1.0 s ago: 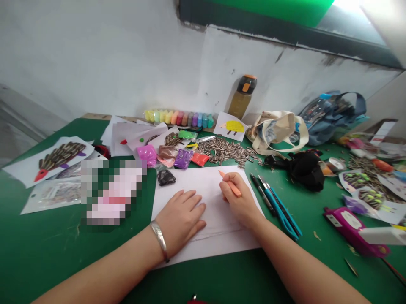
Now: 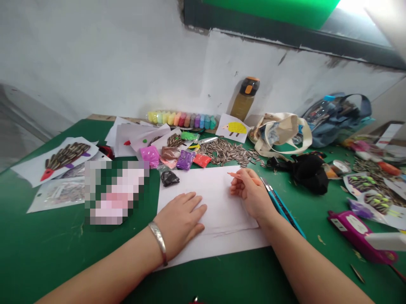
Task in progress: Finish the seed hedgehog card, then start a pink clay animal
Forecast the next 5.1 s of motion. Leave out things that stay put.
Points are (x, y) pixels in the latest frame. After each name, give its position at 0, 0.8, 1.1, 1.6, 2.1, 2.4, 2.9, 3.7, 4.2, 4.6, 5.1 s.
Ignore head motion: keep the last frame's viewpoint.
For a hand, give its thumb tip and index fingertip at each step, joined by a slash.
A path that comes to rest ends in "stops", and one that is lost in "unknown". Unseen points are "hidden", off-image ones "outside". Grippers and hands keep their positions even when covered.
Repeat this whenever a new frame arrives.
orange pen: (239, 177) (225, 195) (223, 197) (229, 191) (247, 171) stops
black pen: (264, 196) (264, 196) (264, 196) (264, 196) (250, 198) (242, 198) (229, 199) (235, 193) (232, 194) stops
left hand: (202, 223)/(207, 208) (197, 227)/(201, 209) (192, 225)/(197, 206) (193, 225)/(195, 205) (193, 224)/(195, 204) (193, 224)/(196, 203) (194, 224)/(196, 204) (193, 225)/(196, 204) (196, 229)/(199, 203) stops
right hand: (242, 170)/(237, 175) (219, 190)/(221, 197) (216, 194)/(219, 197) (226, 187)/(224, 186) (255, 178)/(253, 162) (265, 190)/(253, 173) (225, 194)/(227, 186) (220, 198)/(219, 197) (219, 199)/(217, 199) stops

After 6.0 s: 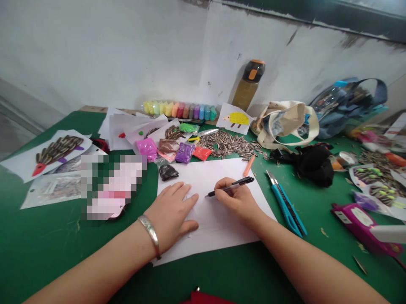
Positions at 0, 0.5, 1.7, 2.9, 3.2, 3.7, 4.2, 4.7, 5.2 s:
black pen: (230, 187) (234, 182) (253, 172) (264, 172) (247, 189) (255, 187) (254, 187) (245, 197) (236, 201)
right hand: (218, 191)/(215, 193) (222, 186)/(220, 189) (241, 178)/(241, 182) (251, 178)/(252, 181) (232, 192)/(231, 195) (242, 189)/(244, 195) (239, 190)/(241, 196) (229, 198)/(226, 198) (221, 202)/(216, 199)

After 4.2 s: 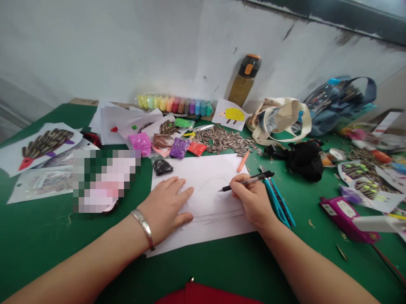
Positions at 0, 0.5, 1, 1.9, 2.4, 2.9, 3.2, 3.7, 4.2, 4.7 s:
black pen: (246, 182) (236, 191) (228, 195) (226, 195) (226, 195) (225, 197) (224, 199) (223, 201) (224, 199) (226, 197)
right hand: (232, 184)/(233, 190) (221, 192)/(219, 192) (214, 196)/(209, 194) (213, 195)/(207, 193) (213, 195)/(207, 194) (211, 198)/(206, 197) (210, 200)/(204, 200) (209, 203)/(203, 203) (211, 201)/(206, 199) (213, 198)/(209, 198)

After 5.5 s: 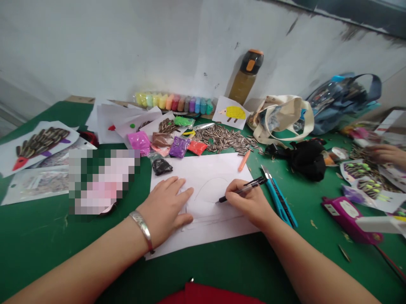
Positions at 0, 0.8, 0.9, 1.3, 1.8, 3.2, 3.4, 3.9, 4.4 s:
black pen: (241, 190) (255, 180) (256, 179) (256, 178) (254, 182) (251, 183) (249, 186) stops
right hand: (229, 195)/(229, 200) (241, 185)/(243, 190) (242, 184)/(245, 189) (243, 182)/(244, 186) (240, 188)/(241, 193) (240, 189)/(240, 194) (239, 193)/(240, 197) stops

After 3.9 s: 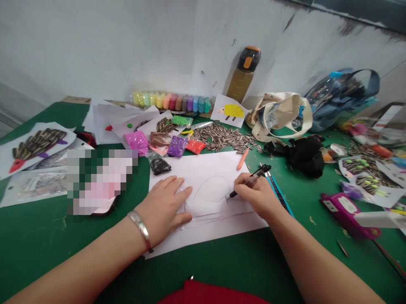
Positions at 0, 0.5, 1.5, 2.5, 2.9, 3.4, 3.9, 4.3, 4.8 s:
black pen: (249, 182) (247, 184) (249, 181) (238, 191) stops
right hand: (239, 190)/(239, 194) (238, 191)/(238, 196) (238, 189)/(238, 193) (223, 196)/(222, 200) (225, 194)/(224, 198) (225, 199)/(224, 204) (225, 193)/(223, 198) (225, 195)/(224, 200) (225, 196)/(225, 202)

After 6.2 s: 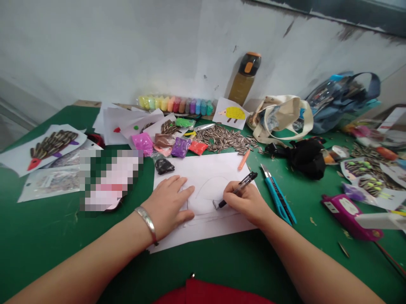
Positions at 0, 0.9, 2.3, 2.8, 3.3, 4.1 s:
black pen: (237, 190) (237, 187) (238, 186) (255, 184) (252, 186) (249, 185)
white drawing paper sheet: (213, 190) (213, 190) (213, 190) (213, 190) (209, 180) (210, 180)
left hand: (190, 211)/(194, 189) (188, 210)/(192, 189) (190, 210)/(193, 189) (190, 210)/(193, 188) (190, 202)/(190, 185) (190, 203)/(190, 184)
right hand: (226, 195)/(227, 201) (226, 193)/(226, 198) (228, 191)/(228, 196) (241, 187)/(240, 194) (238, 184)/(235, 190) (236, 185)/(234, 191)

